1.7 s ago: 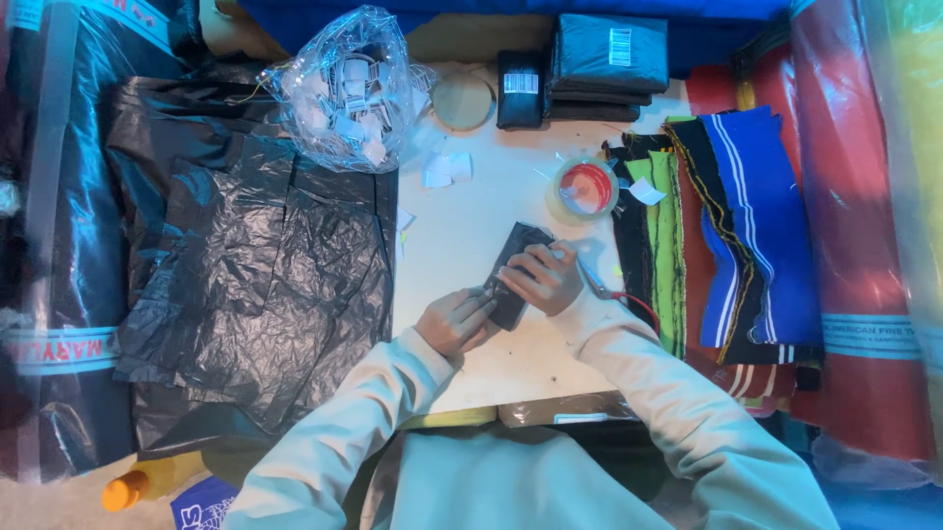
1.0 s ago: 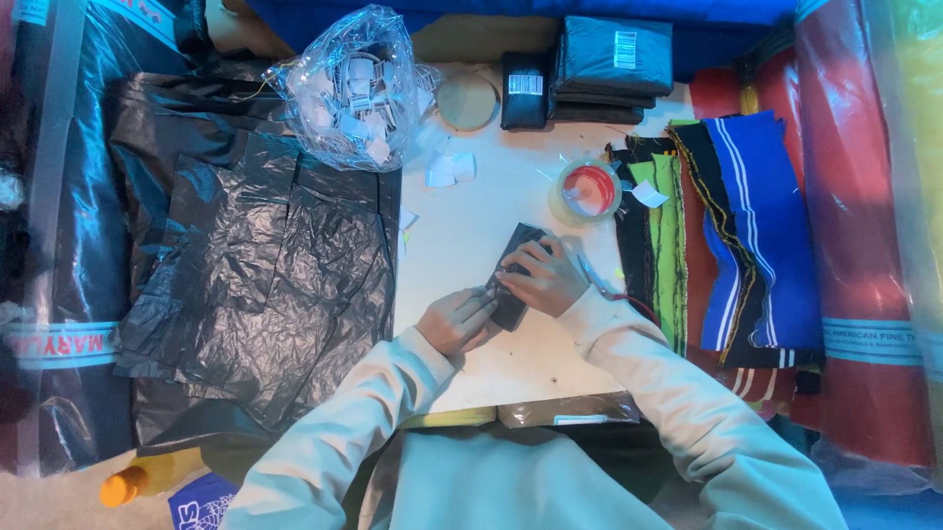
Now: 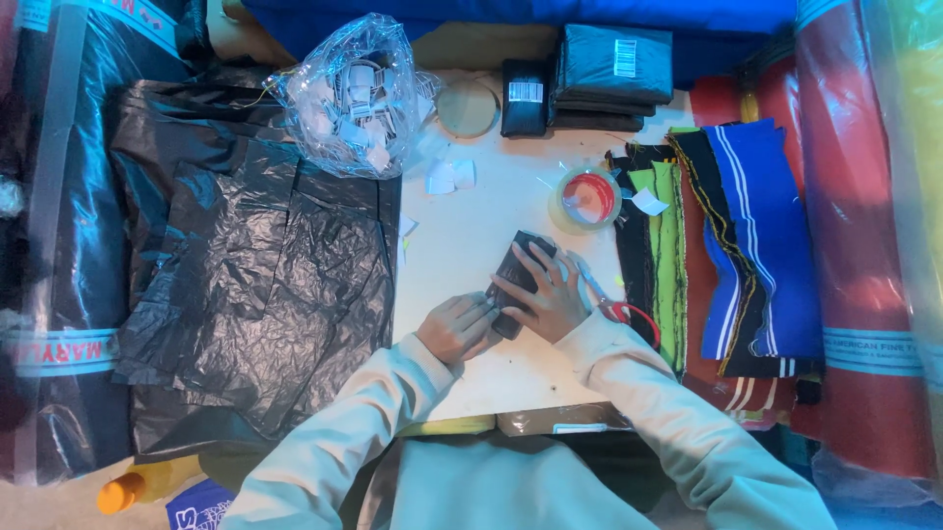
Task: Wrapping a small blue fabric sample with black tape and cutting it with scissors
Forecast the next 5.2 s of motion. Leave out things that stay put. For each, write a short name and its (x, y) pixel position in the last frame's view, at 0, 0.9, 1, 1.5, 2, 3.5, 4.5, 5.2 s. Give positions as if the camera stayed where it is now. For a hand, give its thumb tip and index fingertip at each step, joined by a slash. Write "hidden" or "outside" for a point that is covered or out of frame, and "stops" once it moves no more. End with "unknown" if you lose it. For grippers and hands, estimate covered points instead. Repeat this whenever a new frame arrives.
small black plastic-wrapped packet: (519, 283) (521, 282) (522, 282) (521, 283) (515, 293) (530, 299) (517, 293) (518, 287)
left hand: (494, 329)/(495, 314) (496, 330)/(492, 313) (495, 330)/(491, 313) (494, 336)/(491, 322) (488, 291)/(477, 270) (518, 338)/(511, 364) (516, 304)/(505, 286) (510, 291)/(495, 301)
right hand: (501, 310)/(493, 282) (506, 309)/(500, 288) (507, 309)/(503, 291) (507, 309)/(502, 278) (535, 280)/(550, 258) (548, 262)/(543, 257) (520, 302)/(538, 266) (511, 290)/(533, 286)

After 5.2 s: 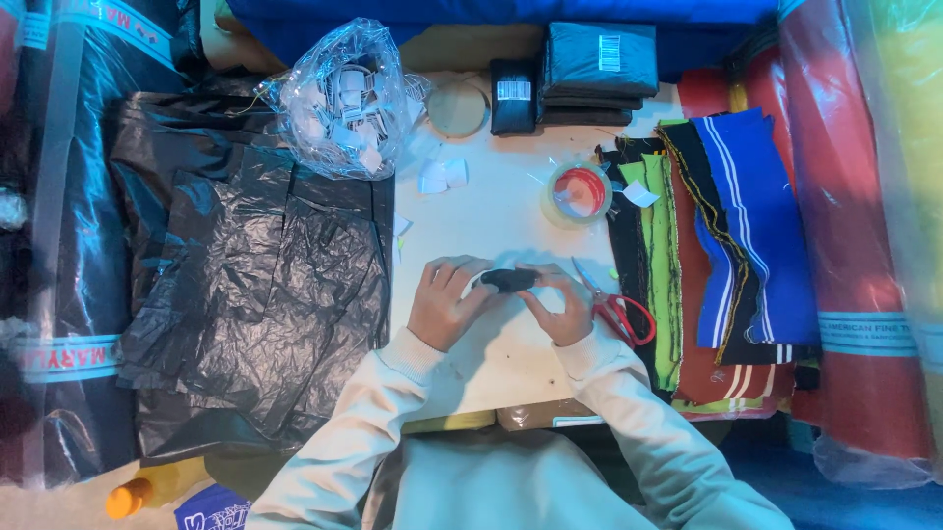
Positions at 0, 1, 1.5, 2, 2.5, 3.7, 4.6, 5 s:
left hand: (500, 283)/(485, 293) (493, 293)/(481, 282) (491, 288)/(479, 287) (490, 282)/(493, 273) (489, 274)/(495, 270) (499, 279)/(482, 273) (494, 280)/(494, 270) (494, 276)/(492, 270)
right hand: (503, 283)/(524, 278) (519, 287)/(519, 283) (517, 289)/(517, 285) (514, 289)/(516, 281) (519, 272)/(518, 266) (497, 276)/(495, 268) (506, 271)/(516, 261) (524, 279)/(539, 272)

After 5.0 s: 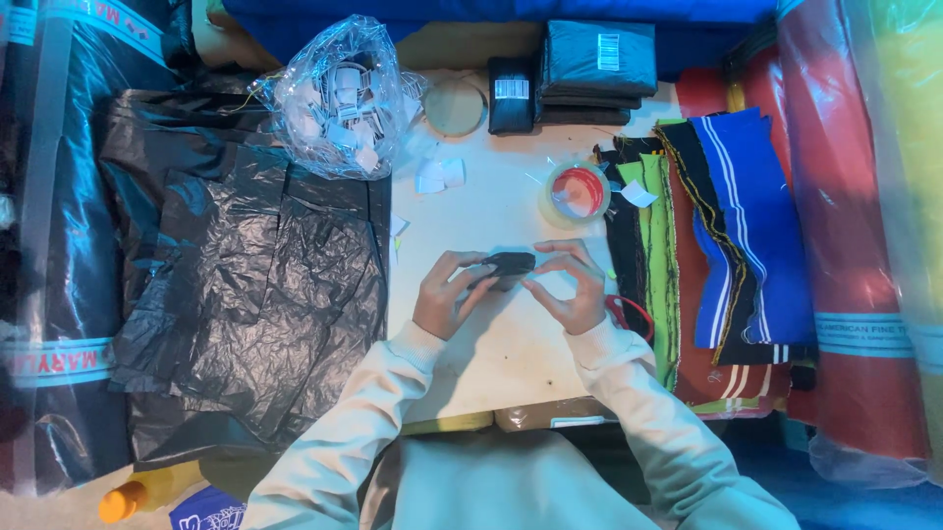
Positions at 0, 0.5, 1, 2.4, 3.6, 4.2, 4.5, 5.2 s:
right hand: (523, 280)/(539, 272) (494, 276)/(504, 273) (490, 272)/(500, 274) (520, 269)/(525, 269) (521, 274)/(521, 268) (514, 273)/(513, 265) (514, 277)/(515, 265) (523, 267)/(520, 262)

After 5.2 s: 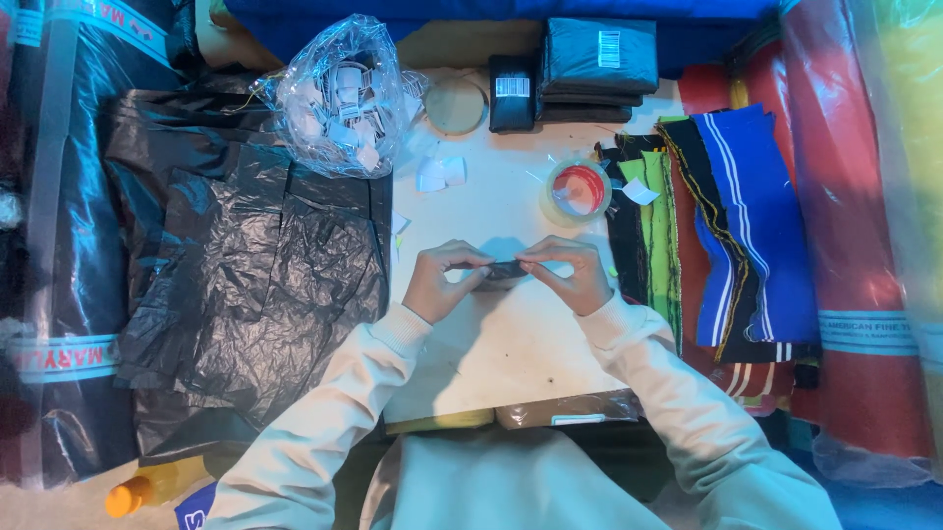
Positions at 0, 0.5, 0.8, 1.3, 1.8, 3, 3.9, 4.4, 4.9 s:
left hand: (487, 268)/(492, 262) (501, 271)/(504, 265) (500, 273)/(502, 272) (491, 280)/(489, 270) (491, 276)/(481, 284) (502, 297)/(500, 298) (507, 286)/(509, 283) (510, 278)/(505, 279) (512, 283)/(498, 290)
right hand: (522, 265)/(519, 260) (521, 265)/(518, 263) (517, 275)/(516, 273) (522, 275)/(518, 279) (521, 278)/(516, 281) (528, 289)/(518, 290) (523, 281)/(520, 285) (524, 278)/(521, 273) (523, 276)/(520, 266)

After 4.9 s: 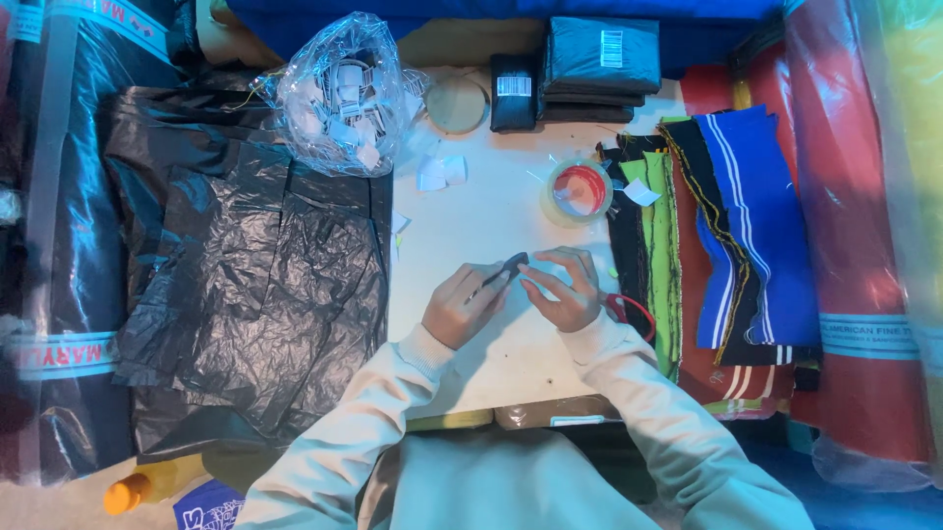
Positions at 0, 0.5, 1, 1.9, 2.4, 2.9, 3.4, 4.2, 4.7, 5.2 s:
small black plastic-wrapped packet: (507, 269) (504, 276) (487, 280) (484, 277) (484, 276) (484, 276) (483, 276) (485, 276) stops
left hand: (512, 284)/(498, 291) (490, 290)/(494, 284) (461, 307)/(489, 282) (485, 284)/(484, 271) (487, 293)/(479, 255) (477, 286)/(472, 260) (482, 288)/(477, 264) (486, 287)/(488, 269) (492, 287)/(487, 280) (496, 287)/(493, 282)
right hand: (524, 277)/(521, 267) (515, 277)/(512, 266) (494, 286)/(495, 269) (490, 287)/(494, 267) (488, 293)/(492, 260) (483, 297)/(491, 261) (486, 288)/(494, 264) (488, 282)/(492, 279) (496, 284)/(496, 268) (498, 283)/(498, 268)

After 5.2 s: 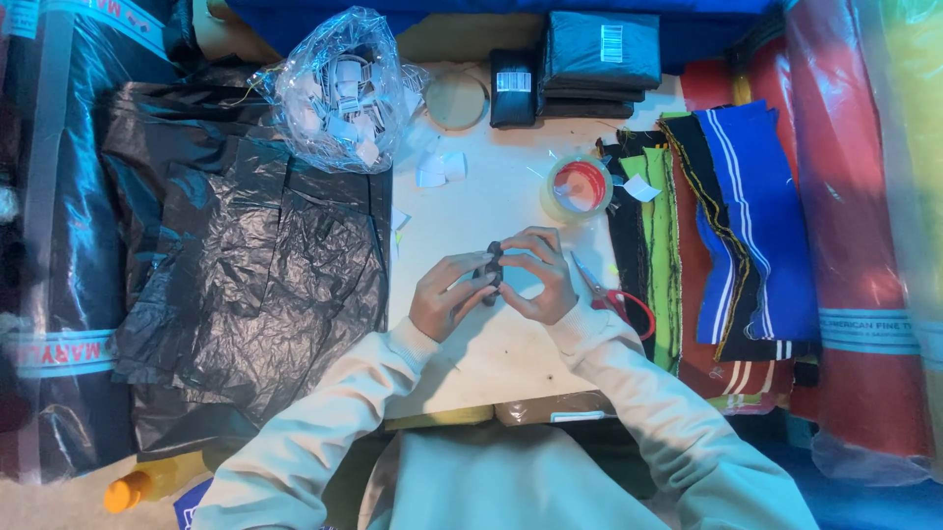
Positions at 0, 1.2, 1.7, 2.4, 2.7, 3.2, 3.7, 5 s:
strip of clear tape: hidden hidden hidden hidden (582, 182) (574, 182) (521, 251) (500, 268)
left hand: (496, 284)/(493, 279) (492, 281)/(489, 282) (495, 283)/(491, 279) (490, 284)/(477, 241) stops
right hand: (498, 281)/(498, 265) (498, 286)/(507, 270) (479, 291)/(504, 272) (542, 235)/(555, 221) (578, 190)/(593, 177) (570, 185)/(579, 168) (515, 260)/(533, 227) (497, 274)/(513, 245)

